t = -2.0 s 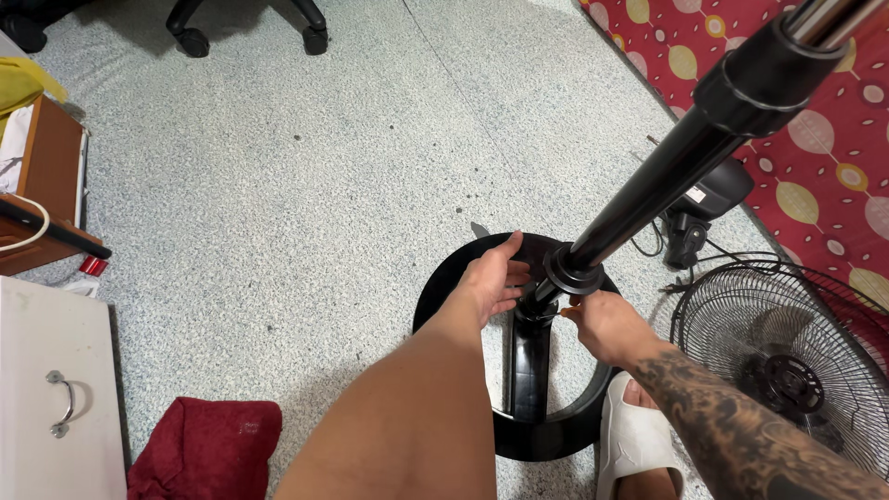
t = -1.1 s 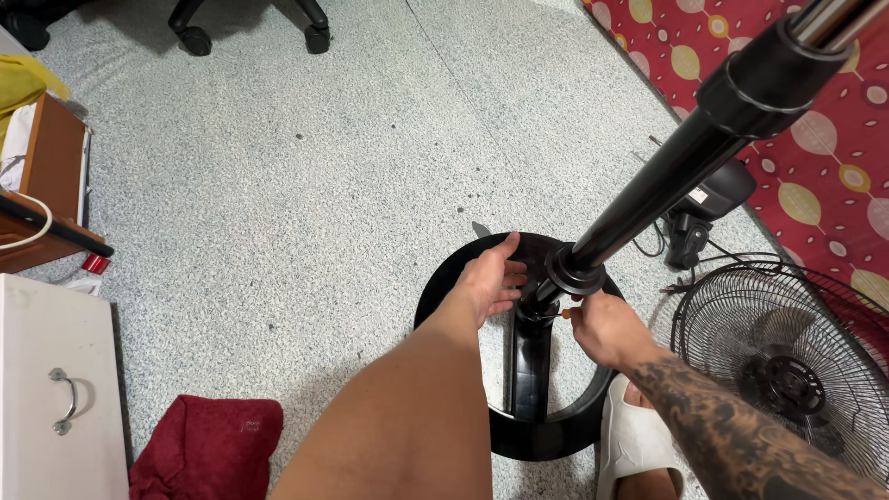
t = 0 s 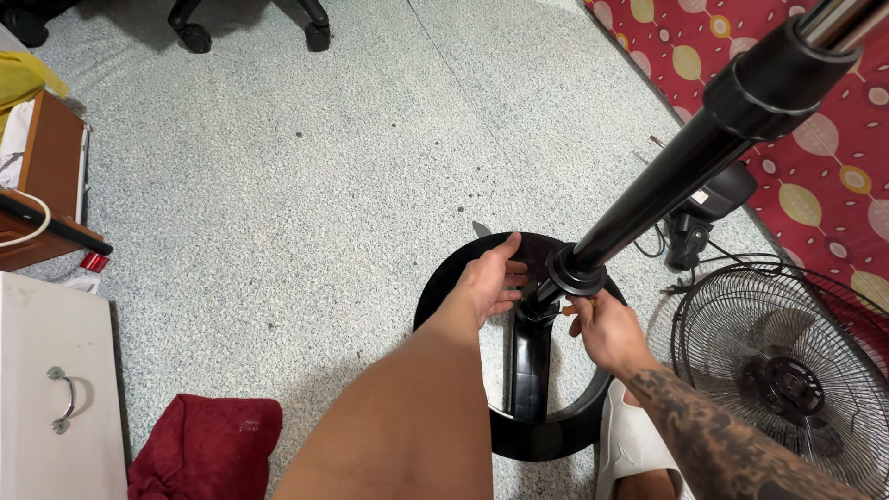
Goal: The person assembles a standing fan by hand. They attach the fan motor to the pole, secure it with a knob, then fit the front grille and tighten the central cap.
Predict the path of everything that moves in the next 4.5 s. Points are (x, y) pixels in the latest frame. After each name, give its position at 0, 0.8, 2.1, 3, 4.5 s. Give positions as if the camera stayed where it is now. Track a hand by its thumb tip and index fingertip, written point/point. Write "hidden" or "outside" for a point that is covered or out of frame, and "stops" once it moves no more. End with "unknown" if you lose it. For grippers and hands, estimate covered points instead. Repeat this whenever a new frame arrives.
fan stand with pole and round black base: (631, 212) (631, 212) (631, 212) (635, 186) (643, 208)
orange-handled screwdriver: (569, 310) (568, 310) (570, 307) (680, 322) (653, 312)
left hand: (514, 236)/(523, 268) (511, 234)/(520, 266) (514, 237)/(523, 268) (677, 234)/(636, 195) (673, 250)/(664, 228)
right hand: (577, 296)/(574, 304) (578, 297)/(575, 304) (576, 294)/(586, 306) (699, 301)/(695, 314) (671, 303)/(663, 302)

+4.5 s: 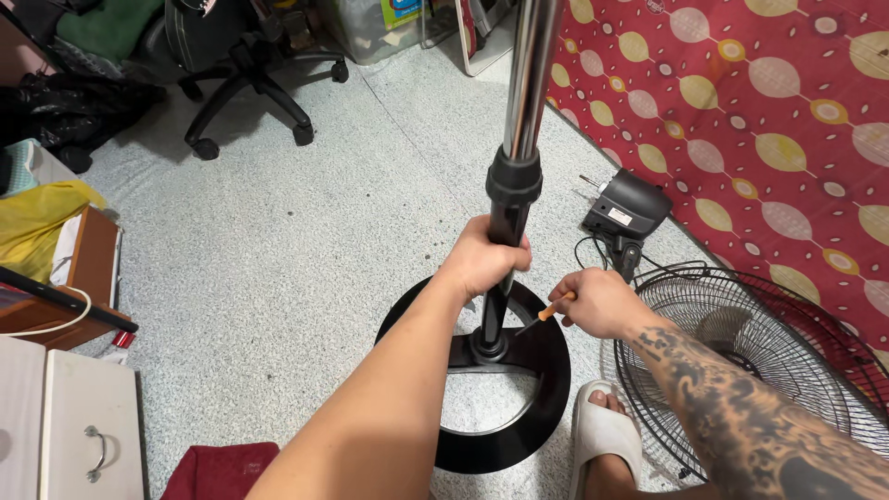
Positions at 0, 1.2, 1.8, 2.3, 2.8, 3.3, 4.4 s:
fan stand with pole and round black base: (506, 233) (492, 250) (501, 239) (510, 239) stops
orange-handled screwdriver: (547, 312) (563, 310) (542, 313) (532, 313) (522, 315) (520, 318) hidden
black plastic collar ring: hidden (494, 317) (496, 288) stops
left hand: (524, 260)/(522, 245) (508, 334)/(485, 302) (518, 309)/(473, 279) (440, 332)/(466, 336) (436, 325)/(469, 324) stops
right hand: (556, 303)/(556, 304) (571, 305)/(573, 301) (542, 312)/(554, 305) (526, 319)/(533, 312) (520, 313)/(519, 313) (518, 311)/(532, 314) (520, 315)/(523, 313)

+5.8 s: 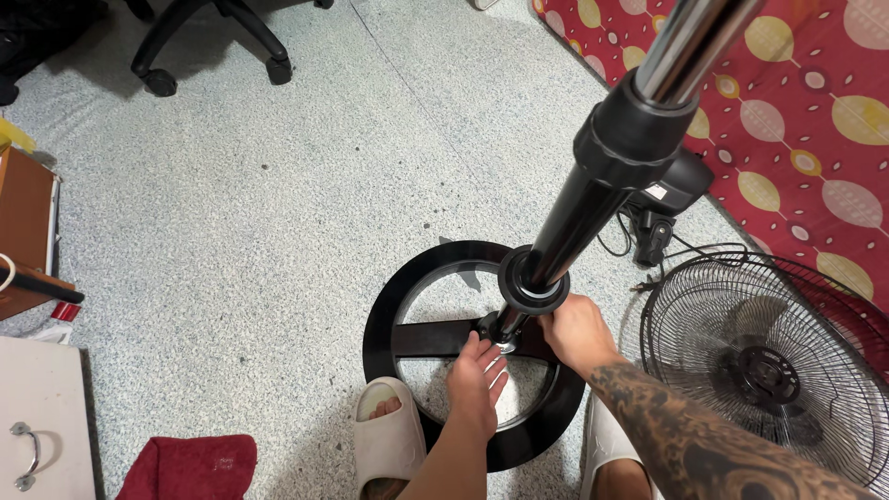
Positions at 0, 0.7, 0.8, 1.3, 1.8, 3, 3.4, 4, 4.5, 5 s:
left hand: (470, 335)/(487, 343) (471, 335)/(488, 343) (472, 335)/(489, 341) (449, 315)/(476, 307) (449, 313)/(475, 304) (444, 305)/(476, 297) (445, 305)/(476, 297) (447, 301)/(479, 293) (453, 301)/(481, 295) (454, 302)/(481, 297)
right hand: (543, 313)/(544, 309) (547, 297)/(550, 293) (547, 296)/(549, 296) (560, 292)/(556, 287) (549, 301)/(552, 293) (549, 305)/(556, 306) (559, 303)/(552, 294) (553, 302)/(551, 300) (549, 309)/(550, 303) (541, 305)/(536, 297)

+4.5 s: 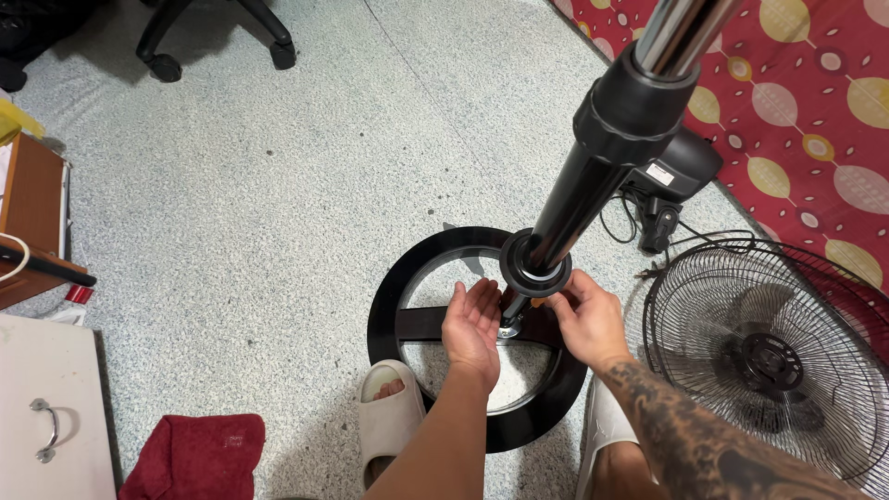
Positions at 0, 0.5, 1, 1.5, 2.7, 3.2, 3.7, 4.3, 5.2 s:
orange-handled screwdriver: (539, 301) (541, 302) (539, 301) (544, 300) (535, 304) (558, 292) (642, 307) (796, 396) outside
left hand: (456, 286)/(484, 280) (456, 286)/(484, 282) (457, 286)/(485, 282) (459, 285)/(486, 282) (463, 286)/(487, 282) (465, 288)/(487, 286) (555, 335)/(564, 320) (788, 455)/(756, 417) outside
right hand: (551, 294)/(552, 288) (543, 289)/(538, 282) (546, 292)/(549, 284) (557, 294)/(562, 286) (541, 295)/(540, 289) (563, 278)/(568, 271) (647, 293)/(657, 273) (839, 362)/(822, 329) outside

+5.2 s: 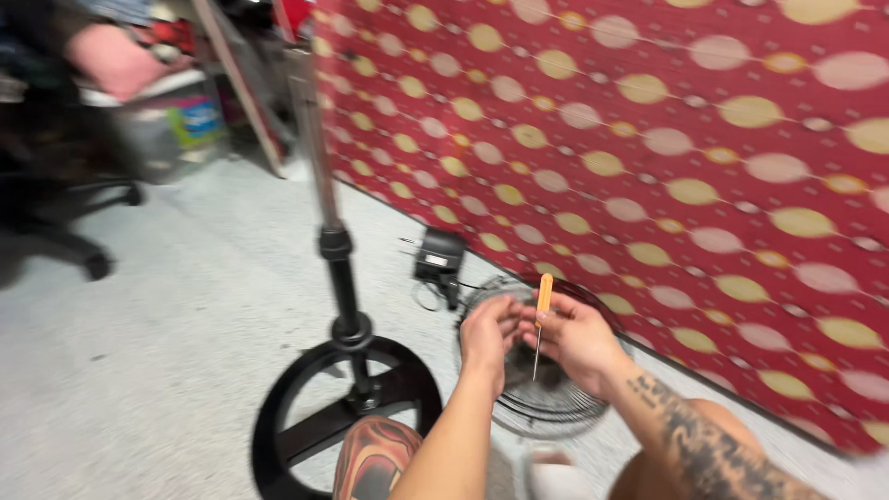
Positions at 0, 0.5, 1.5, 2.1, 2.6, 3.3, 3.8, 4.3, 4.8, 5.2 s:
orange-handled screwdriver: (542, 308) (653, 386) (641, 422) hidden hidden hidden hidden hidden (649, 419) (649, 419)
black plastic collar ring: (351, 332) (351, 332) (351, 332) (351, 332) (358, 332) (373, 380) (378, 386) (364, 394) stops
left hand: (503, 298)/(516, 297) (597, 314)/(608, 322) (607, 324)/(618, 338) (510, 270)/(506, 278) (367, 330)/(339, 301) (376, 391)/(357, 365) (381, 401)/(351, 374) (417, 335)/(417, 352) (531, 249)/(544, 254) (538, 259)/(554, 263)
right hand: (544, 312)/(533, 299) (645, 400)/(646, 390) (647, 401)/(656, 398) (561, 302)/(560, 295) (368, 328)/(361, 302) (379, 382)/(366, 375) (385, 390)/(382, 371) (450, 319)/(443, 327) (619, 269)/(592, 275) (663, 293)/(633, 300)

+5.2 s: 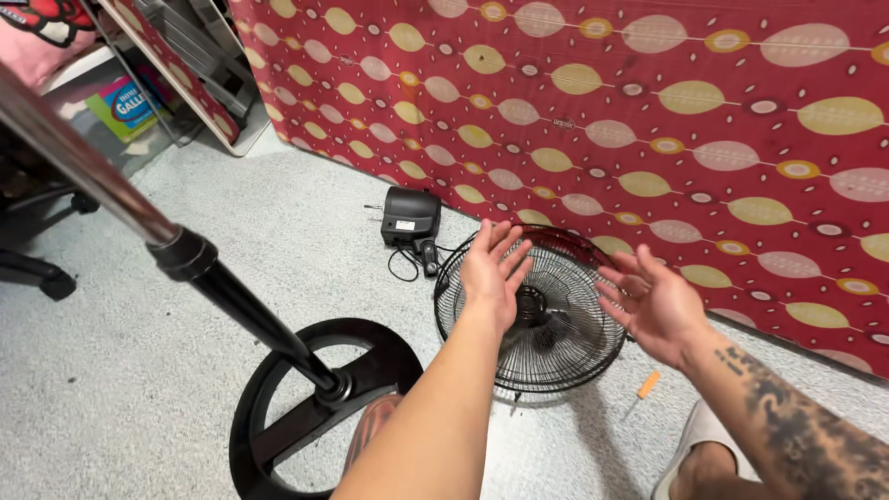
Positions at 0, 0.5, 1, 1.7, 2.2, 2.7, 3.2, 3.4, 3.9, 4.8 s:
fan stand with pole and round black base: (247, 314) (247, 314) (247, 314) (247, 314) (247, 314) (247, 314) (247, 314) (247, 314) (247, 314) (179, 273)
black fan motor with cord: (410, 219) (410, 219) (410, 219) (413, 214) (401, 171) (418, 33) outside outside outside outside
left hand: (484, 223)/(510, 223) (411, 210)/(429, 211) (403, 244)/(407, 246) (378, 228)/(394, 227) (399, 209)/(398, 213) (440, 186)/(412, 181) (436, 187)/(414, 170) (419, 186)/(401, 157) outside outside
right hand: (645, 246)/(612, 255) (535, 229)/(519, 239) (435, 229)/(446, 227) (414, 261)/(429, 266) (413, 235)/(411, 225) (422, 167)/(420, 157) (357, 145)/(394, 124) (313, 124)/(347, 102) outside outside

